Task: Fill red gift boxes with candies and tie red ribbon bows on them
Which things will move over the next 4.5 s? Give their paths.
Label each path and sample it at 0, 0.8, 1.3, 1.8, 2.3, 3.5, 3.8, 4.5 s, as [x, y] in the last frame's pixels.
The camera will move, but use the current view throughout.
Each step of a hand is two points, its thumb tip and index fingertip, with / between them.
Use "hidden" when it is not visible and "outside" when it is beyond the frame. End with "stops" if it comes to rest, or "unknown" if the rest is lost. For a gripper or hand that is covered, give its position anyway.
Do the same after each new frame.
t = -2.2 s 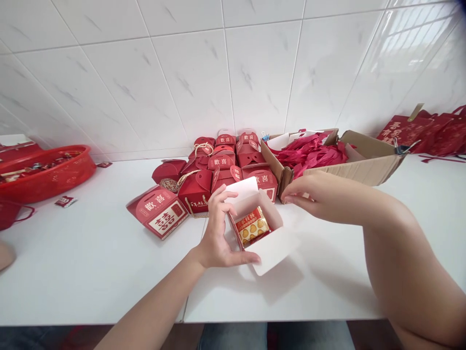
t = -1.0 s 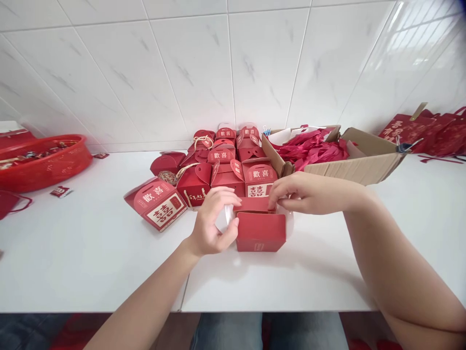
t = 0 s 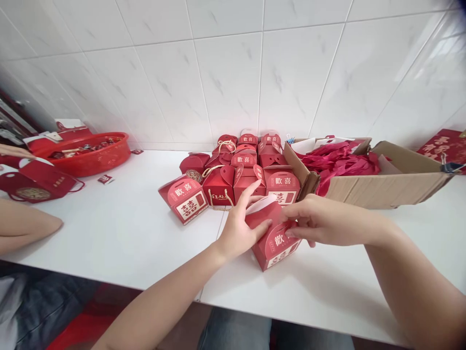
red gift box: [273, 235] [266, 221] [274, 231] [274, 236] [276, 240] [280, 232] [272, 229] [268, 229]
red satin ribbon: hidden hidden hidden hidden [273, 207] [315, 206] [328, 212] [316, 208]
left hand: [271, 221]/[262, 184] [261, 206]/[261, 196] [266, 215]/[268, 211] [267, 217]/[270, 215] [279, 204]/[294, 198] [289, 227]/[262, 194] [266, 231]/[253, 190] [271, 215]/[272, 205]
right hand: [294, 231]/[283, 239] [272, 214]/[282, 217] [328, 160]/[330, 167] [338, 160]/[344, 168] [285, 220]/[286, 226] [302, 191]/[306, 197] [311, 205]/[314, 209] [302, 202]/[318, 207]

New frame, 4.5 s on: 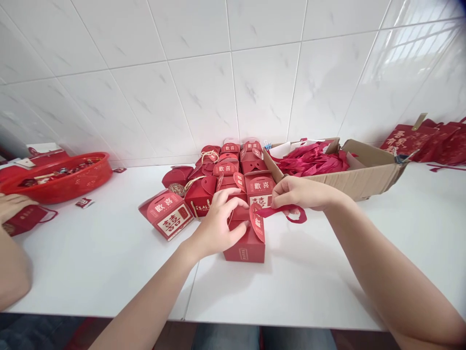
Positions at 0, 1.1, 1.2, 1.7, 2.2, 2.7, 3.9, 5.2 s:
red gift box: [245, 236] [254, 240] [257, 240] [256, 242] [255, 240] [261, 245] [255, 258] [255, 258]
red satin ribbon: [287, 211] [286, 209] [286, 209] [270, 210] [292, 185] [358, 195] [273, 249] [239, 235]
left hand: [248, 222]/[250, 212] [259, 219]/[264, 212] [260, 214]/[266, 213] [258, 201]/[261, 203] [254, 233]/[239, 201] [253, 234]/[244, 207] [232, 224]/[233, 237] [159, 181]/[166, 192]
right hand: [274, 206]/[288, 210] [270, 201]/[284, 203] [270, 200]/[284, 204] [260, 191]/[260, 204] [303, 161]/[300, 178] [420, 125]/[406, 137] unknown

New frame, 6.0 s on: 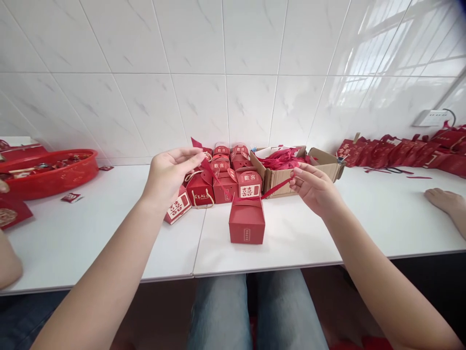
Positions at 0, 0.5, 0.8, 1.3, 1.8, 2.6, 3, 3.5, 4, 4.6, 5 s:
red satin ribbon: [246, 200] [249, 199] [252, 200] [249, 197] [245, 197] [241, 174] [242, 164] [244, 161] [260, 167] [254, 163] [255, 172]
left hand: [205, 156]/[202, 153] [183, 196]/[177, 192] [186, 203]/[180, 201] [179, 172]/[167, 162] [231, 139]/[222, 124] [250, 128]/[246, 127] [261, 135]/[257, 133] [251, 137]/[248, 123] [246, 154]/[249, 128] [255, 148]/[257, 146] [226, 164]/[227, 165]
right hand: [294, 172]/[295, 169] [303, 190]/[298, 194] [305, 195]/[296, 196] [314, 173]/[309, 173] [275, 136]/[271, 142] [264, 110]/[253, 135] [278, 93]/[249, 134] [250, 124]/[245, 141] [254, 148]/[258, 155] [261, 143]/[262, 148] [284, 166]/[291, 170]

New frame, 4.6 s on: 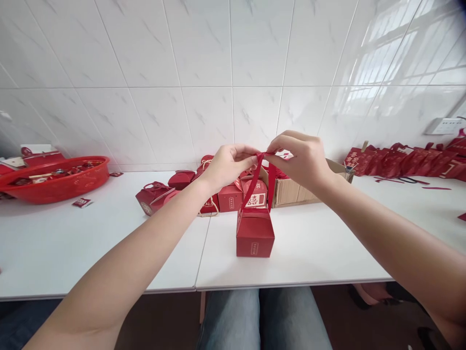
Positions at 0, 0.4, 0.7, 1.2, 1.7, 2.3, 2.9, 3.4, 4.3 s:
red satin ribbon: [260, 172] [262, 181] [255, 211] [252, 218] [256, 218] [262, 217] [263, 208] [265, 207] [262, 213]
left hand: [262, 158]/[264, 156] [232, 173]/[233, 174] [195, 212]/[194, 215] [188, 227]/[188, 230] [206, 231]/[200, 212] [254, 218]/[252, 209] [256, 221]/[258, 205] [267, 195]/[263, 200] [245, 214]/[236, 210]
right hand: [268, 152]/[269, 158] [291, 175]/[298, 180] [315, 221]/[325, 229] [323, 232]/[333, 243] [324, 219]/[317, 213] [275, 209]/[278, 221] [277, 196]/[276, 199] [268, 204]/[270, 202] [260, 210]/[257, 215]

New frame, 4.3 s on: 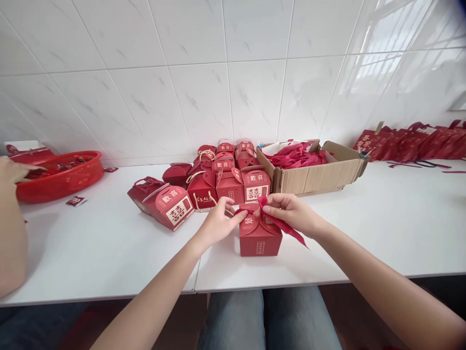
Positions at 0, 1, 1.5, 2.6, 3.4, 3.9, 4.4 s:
left hand: [246, 210]/[236, 205] [261, 187]/[254, 191] [256, 212]/[248, 213] [259, 210]/[255, 204] [256, 205]/[253, 199] [256, 211]/[261, 210] [255, 211]/[263, 211]
right hand: [262, 208]/[259, 213] [253, 210]/[259, 224] [256, 209]/[266, 208] [262, 210]/[259, 207] [260, 208]/[257, 218] [262, 209]/[257, 217] [279, 213]/[275, 208]

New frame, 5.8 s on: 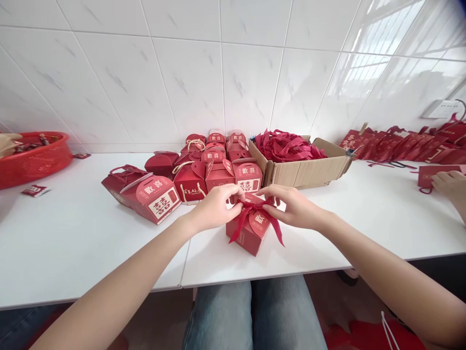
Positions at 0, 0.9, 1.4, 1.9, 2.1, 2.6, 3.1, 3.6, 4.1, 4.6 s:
red satin ribbon: [253, 209] [257, 210] [259, 208] [260, 208] [260, 208] [259, 208] [258, 207] [259, 207] [268, 205] [266, 207]
left hand: [240, 204]/[245, 205] [261, 207]/[238, 209] [260, 205]/[244, 208] [262, 209]/[243, 209] [263, 212]/[247, 207] [259, 209]/[248, 206] [258, 209]/[250, 205] [254, 208]/[248, 192] [265, 207]/[264, 206] [262, 207]/[261, 209]
right hand: [266, 207]/[255, 201] [267, 202]/[268, 204] [269, 202]/[268, 203] [272, 203]/[268, 201] [275, 204]/[269, 203] [280, 208]/[274, 199] [284, 209]/[279, 202] [280, 206]/[280, 194] [285, 211]/[294, 228] [287, 235]/[301, 251]

